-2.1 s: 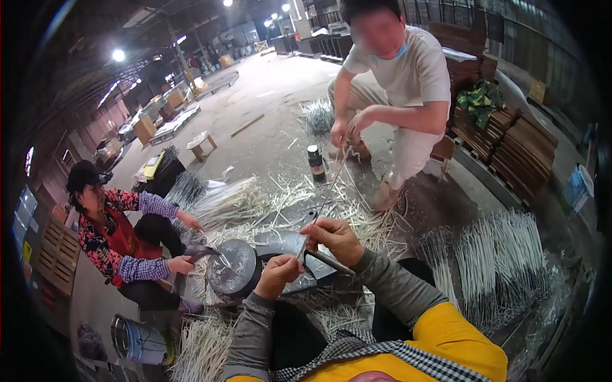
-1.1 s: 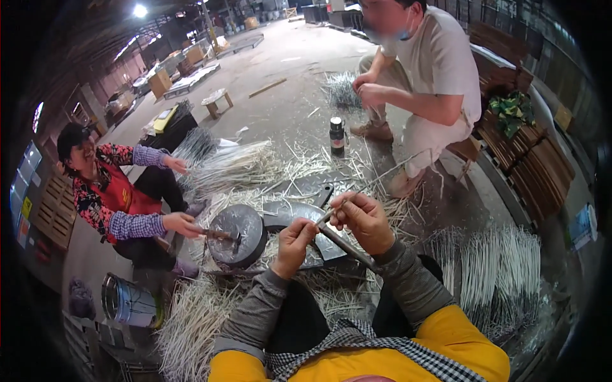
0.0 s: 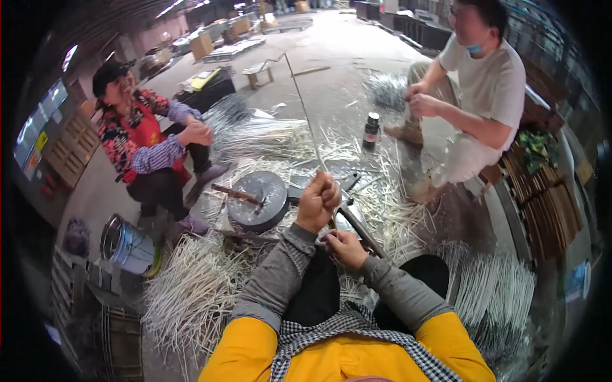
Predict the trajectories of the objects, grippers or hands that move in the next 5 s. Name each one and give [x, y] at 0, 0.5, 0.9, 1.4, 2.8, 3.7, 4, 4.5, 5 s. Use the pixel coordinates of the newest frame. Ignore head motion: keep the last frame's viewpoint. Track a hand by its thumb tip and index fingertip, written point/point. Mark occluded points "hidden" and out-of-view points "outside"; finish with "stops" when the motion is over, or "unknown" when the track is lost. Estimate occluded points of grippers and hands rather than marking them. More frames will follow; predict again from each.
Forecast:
dark-handled claw hammer: [358, 227] [358, 227] [358, 227] [358, 227] [358, 227] [358, 227] [358, 227] [376, 212] [363, 226]
white-coated bent wire: [316, 151] [408, 184] [445, 305] hidden hidden hidden hidden hidden hidden
white-coated bent wire: hidden hidden hidden hidden hidden [284, 228] [288, 243] [293, 247] [297, 250]
left hand: [317, 172]/[329, 183] [322, 180]/[328, 174] [323, 187]/[331, 186] [247, 253]/[247, 251] [217, 297]/[213, 292] [304, 222]/[301, 219] [286, 246]/[285, 250] [291, 250]/[292, 254] [295, 253]/[292, 257]
right hand: [325, 240]/[322, 238] [442, 262]/[438, 260] [443, 329]/[441, 334] [438, 319]/[445, 320] [388, 229]/[385, 226] [349, 204]/[345, 206] [374, 232]/[381, 222] [380, 236]/[383, 236] [372, 241]/[375, 250]

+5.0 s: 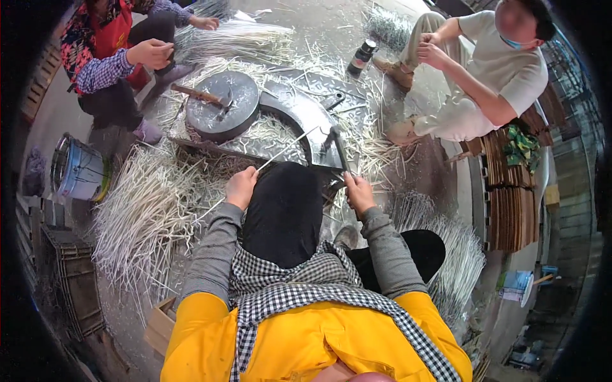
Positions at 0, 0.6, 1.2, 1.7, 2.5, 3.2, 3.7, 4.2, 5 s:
dark-handled claw hammer: [341, 156] [351, 146] [370, 126] [351, 150] [349, 142] [361, 111] [372, 115] [351, 127] [366, 114]
right hand: [346, 173]/[346, 184] [354, 165]/[352, 178] [358, 158]/[356, 168] [354, 167]/[355, 180] [352, 161]/[352, 173] [350, 150]/[344, 163] [353, 148]/[349, 155] [345, 150]/[346, 160] [349, 145]/[345, 150]

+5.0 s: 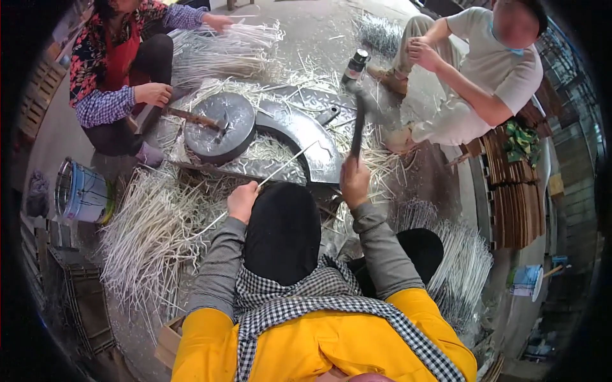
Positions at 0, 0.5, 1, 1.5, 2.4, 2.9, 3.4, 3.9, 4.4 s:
dark-handled claw hammer: [359, 131] [336, 160] [336, 161] [331, 146] [332, 138] [347, 123] [366, 132] [344, 149] [336, 166]
white-coated bent wire: [262, 183] [267, 181] [269, 183] [267, 180] [273, 174] [273, 172] [280, 168] [285, 167] [291, 167]
left hand: [259, 189]/[253, 191] [266, 187]/[259, 188] [265, 186]/[259, 189] [265, 185]/[258, 187] [268, 180]/[262, 184] [268, 180]/[263, 184] [273, 176]/[267, 179] [280, 174]/[275, 176] [285, 174]/[280, 176]
right hand: [345, 161]/[341, 166] [340, 173]/[343, 175] [344, 174]/[344, 181] [342, 167]/[338, 184] [334, 170]/[335, 180] [343, 163]/[336, 179] [345, 167]/[341, 177] [340, 174]/[342, 183] [341, 181]/[343, 191]

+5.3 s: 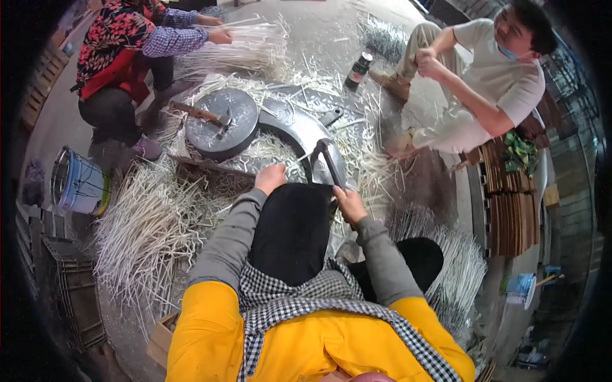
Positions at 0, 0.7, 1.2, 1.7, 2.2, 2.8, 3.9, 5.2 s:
dark-handled claw hammer: [331, 167] [361, 136] [328, 162] [336, 151] [332, 153] [327, 151] [325, 166] [333, 162]

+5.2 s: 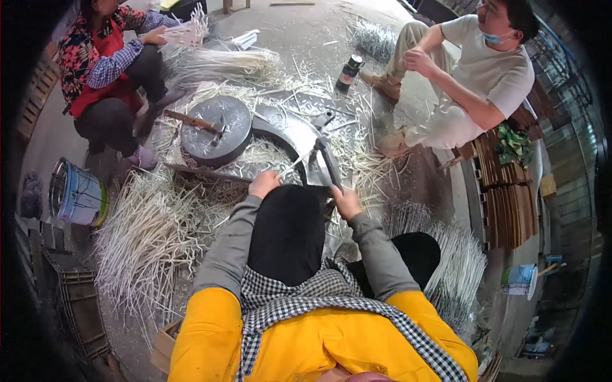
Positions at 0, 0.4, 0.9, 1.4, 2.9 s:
dark-handled claw hammer: [330, 166] [327, 167] [332, 160] [349, 144] [329, 163]
left hand: [281, 177]/[276, 180] [278, 181]/[272, 184] [274, 179]/[268, 183] [270, 184]/[263, 188] [271, 185]/[266, 188]

